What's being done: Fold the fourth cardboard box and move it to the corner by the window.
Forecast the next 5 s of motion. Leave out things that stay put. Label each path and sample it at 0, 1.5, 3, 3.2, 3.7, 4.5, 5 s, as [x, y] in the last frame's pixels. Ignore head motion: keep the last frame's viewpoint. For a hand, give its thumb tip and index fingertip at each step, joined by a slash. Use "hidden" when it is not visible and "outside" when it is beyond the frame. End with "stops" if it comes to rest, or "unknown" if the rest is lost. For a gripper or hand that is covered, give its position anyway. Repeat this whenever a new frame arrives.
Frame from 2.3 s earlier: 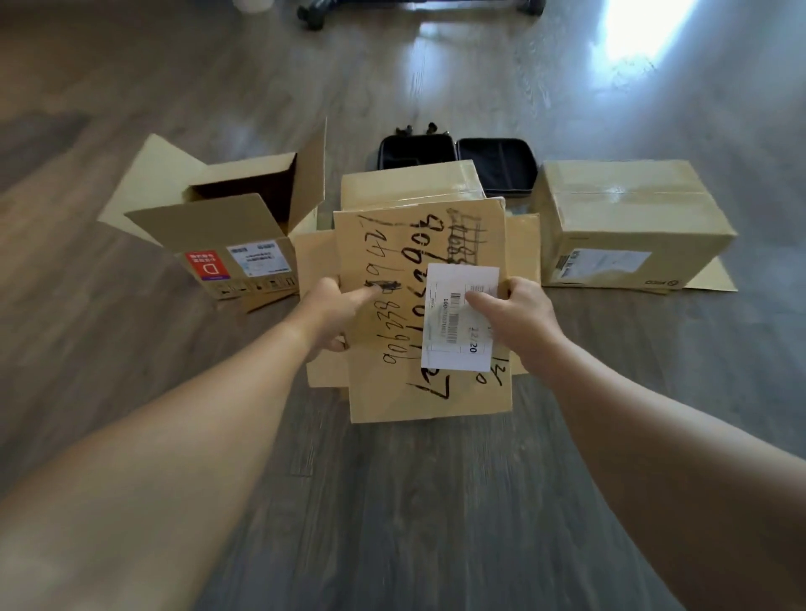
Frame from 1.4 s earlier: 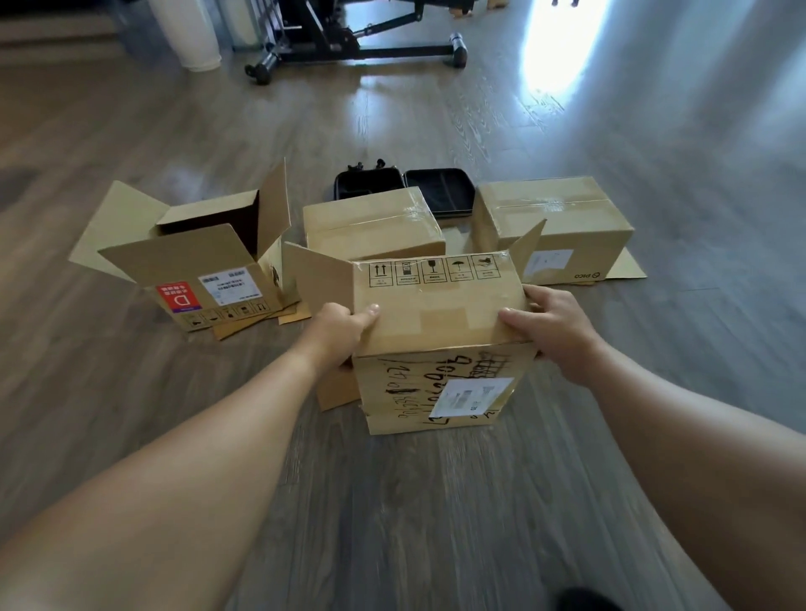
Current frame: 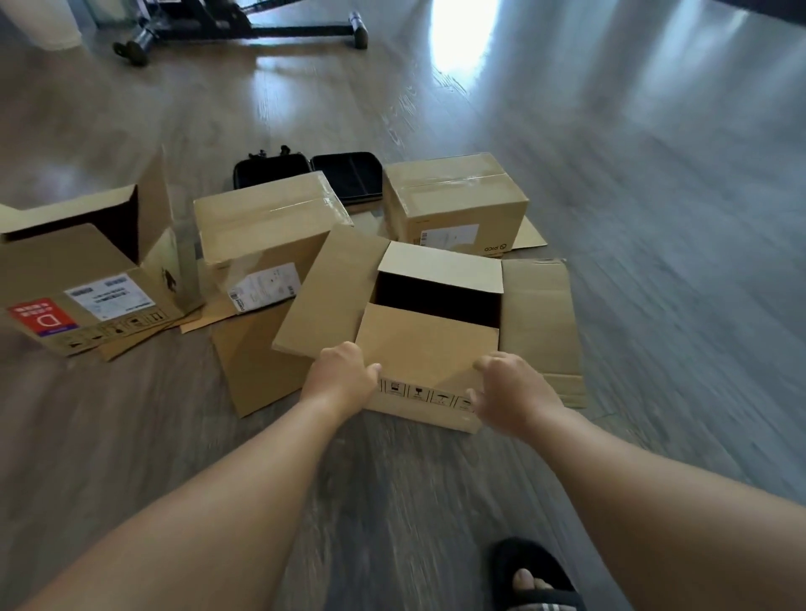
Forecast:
brown cardboard box with handwriting and torn label: [431, 338] [389, 389] [369, 388] [313, 397] [115, 514] [24, 542] [24, 542]
flat rectangular cardboard sheet: [261, 359] [261, 359] [261, 359] [261, 359] [261, 359] [261, 359] [285, 334]
left hand: [375, 362]/[356, 379] [385, 401]/[396, 373] [258, 433]/[254, 381] [185, 453]/[181, 414] outside [216, 379]/[215, 387] [254, 395]/[253, 397]
right hand: [472, 387]/[481, 376] [407, 398]/[408, 382] [456, 379]/[435, 338] [394, 380]/[373, 343] [191, 443]/[166, 424] [293, 359]/[306, 346] [354, 375]/[352, 351]

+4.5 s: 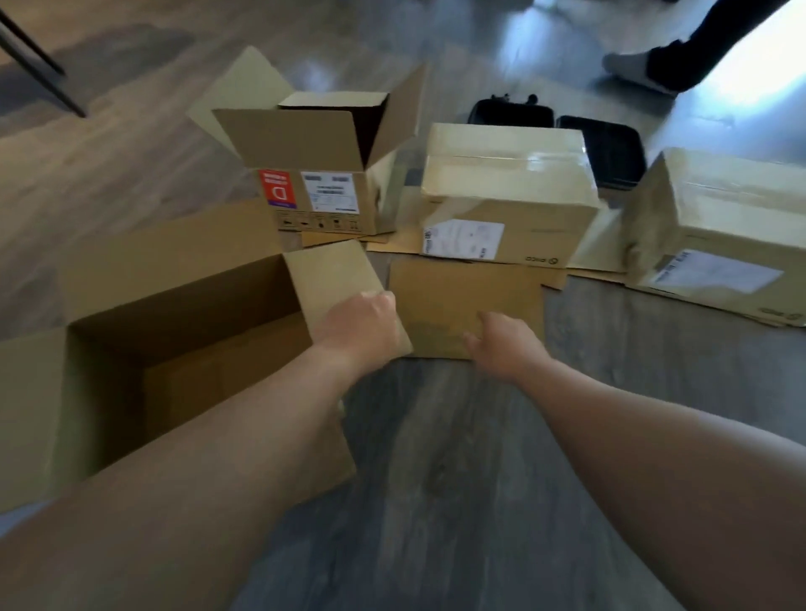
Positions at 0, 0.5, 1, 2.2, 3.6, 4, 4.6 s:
brown cardboard box with handwriting and torn label: [189, 372] [189, 372] [189, 372] [189, 372] [248, 375] [280, 362] [264, 339]
flat rectangular cardboard sheet: [466, 306] [480, 304] [511, 326] [331, 269] outside stops
left hand: [390, 316]/[386, 324] [407, 344]/[403, 345] [423, 352]/[422, 347] [273, 307]/[260, 296] [30, 439]/[13, 441] [77, 410]/[46, 424] [56, 345]/[35, 357]
right hand: [466, 332]/[481, 323] [512, 378]/[518, 349] [550, 378]/[553, 371] [433, 292]/[448, 289] [311, 354]/[305, 342] [349, 340]/[363, 302] [344, 296]/[381, 289]

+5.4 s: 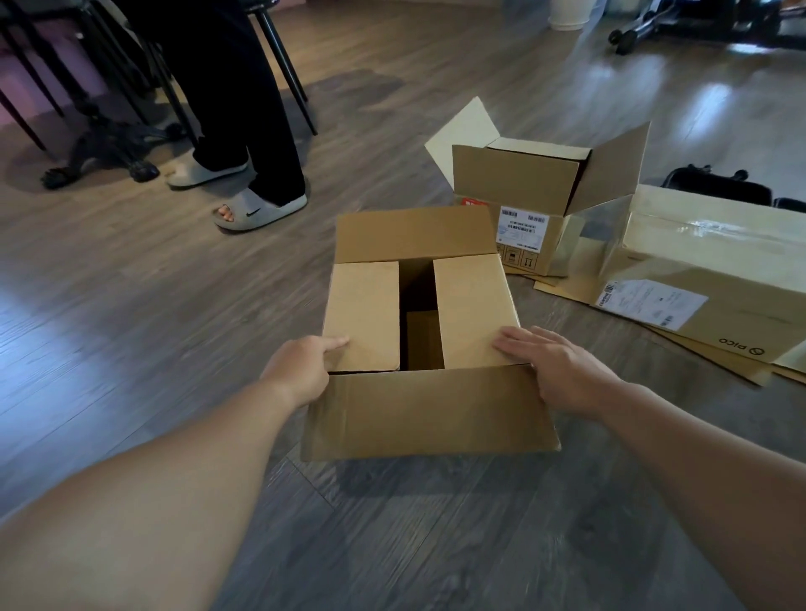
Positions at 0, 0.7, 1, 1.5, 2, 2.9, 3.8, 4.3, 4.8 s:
brown cardboard box with handwriting and torn label: [426, 343] [430, 326] [441, 348] [514, 381] [526, 384] [517, 380] [116, 35] hidden hidden
left hand: [308, 365]/[349, 336] [314, 364]/[328, 365] [369, 353]/[352, 335] [431, 385]/[419, 360] [447, 374]/[429, 356] [444, 353]/[429, 317] outside unknown
right hand: [543, 375]/[494, 342] [510, 338]/[520, 305] [535, 353]/[549, 377] [590, 339]/[605, 325] [611, 340]/[630, 304] [589, 360]/[598, 338] outside unknown

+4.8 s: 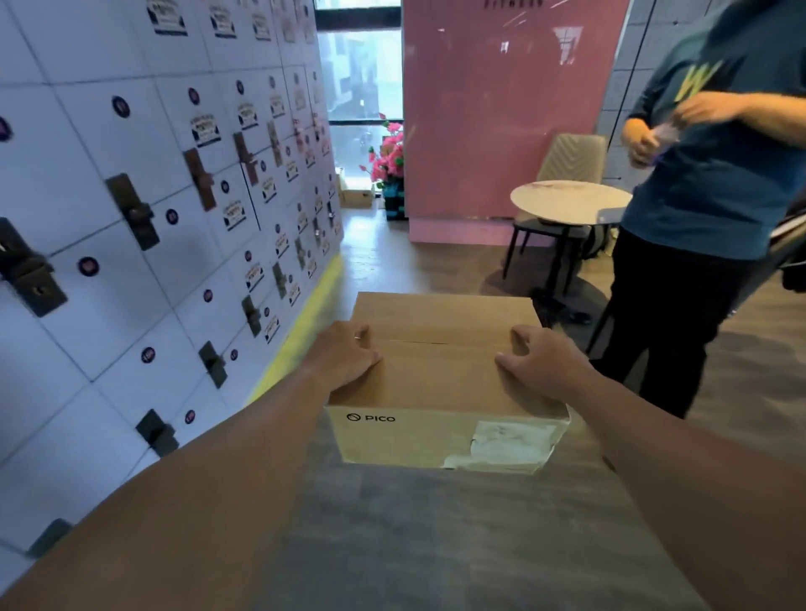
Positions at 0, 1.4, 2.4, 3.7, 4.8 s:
brown cardboard box with handwriting and torn label: [443, 380] [370, 198] [367, 157] [350, 135] [354, 157]
left hand: [381, 347]/[368, 318] [340, 164]/[334, 158] [348, 131]/[344, 128] [336, 114]/[334, 112] [338, 137]/[338, 136]
right hand: [494, 348]/[512, 332] [379, 162]/[390, 160] [373, 130]/[379, 129] [358, 113]/[361, 112] [356, 136]/[361, 136]

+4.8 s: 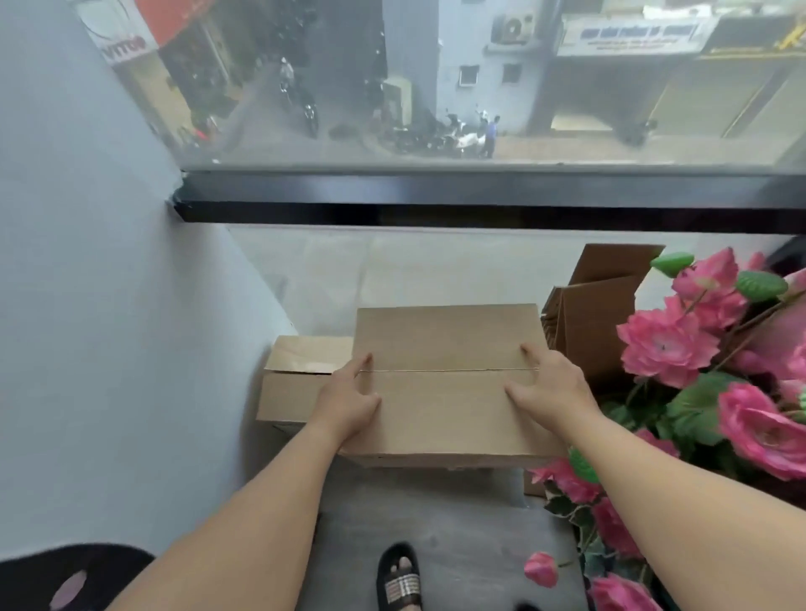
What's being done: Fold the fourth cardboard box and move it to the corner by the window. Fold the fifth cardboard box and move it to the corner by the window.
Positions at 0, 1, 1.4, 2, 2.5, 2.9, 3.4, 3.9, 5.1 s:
brown cardboard box with handwriting and torn label: [451, 384] [450, 396] [447, 393] [448, 400] [448, 400] [448, 400] hidden hidden hidden
left hand: [375, 397]/[371, 354] [400, 390]/[397, 367] [399, 386]/[397, 371] [415, 347]/[404, 360] [516, 303]/[494, 314] [714, 381]/[667, 371] outside unknown
right hand: [509, 387]/[524, 350] [486, 395]/[495, 372] [483, 397]/[495, 368] [485, 356]/[500, 349] [609, 325]/[629, 322] outside unknown

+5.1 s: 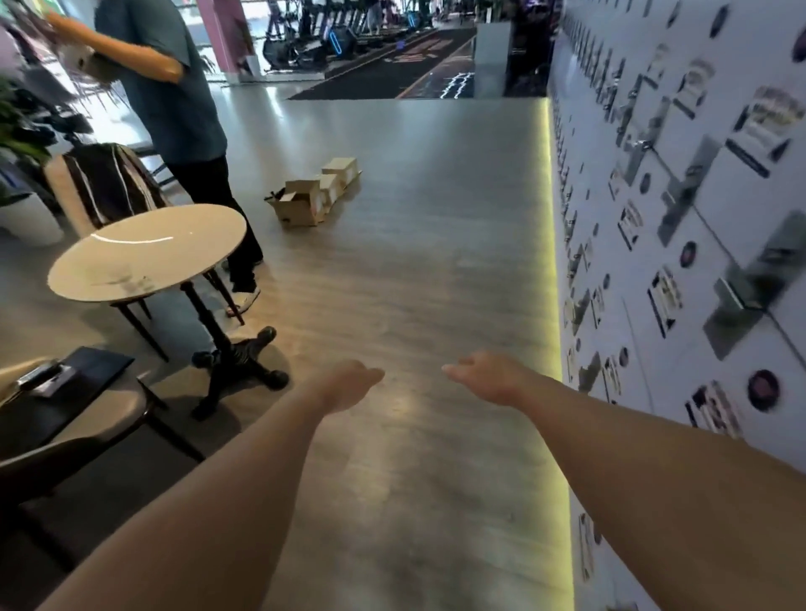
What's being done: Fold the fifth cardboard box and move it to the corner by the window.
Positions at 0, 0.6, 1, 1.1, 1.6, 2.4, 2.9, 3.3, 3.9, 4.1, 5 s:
left hand: [378, 354]/[363, 366] [371, 214]/[369, 225] [391, 168]/[384, 180] [394, 156]/[388, 167] [386, 125]/[380, 135] [390, 92]/[385, 101] [382, 88]/[378, 97] [377, 85]/[374, 93] [356, 91]/[355, 99] [349, 95]/[347, 102] [342, 158]/[340, 163]
right hand: [439, 361]/[454, 366] [413, 216]/[426, 224] [423, 171]/[435, 181] [424, 161]/[435, 170] [412, 127]/[419, 136] [408, 94]/[413, 104] [400, 80]/[405, 94] [394, 82]/[398, 91] [369, 85]/[370, 92] [360, 89]/[361, 96] [348, 151]/[346, 154]

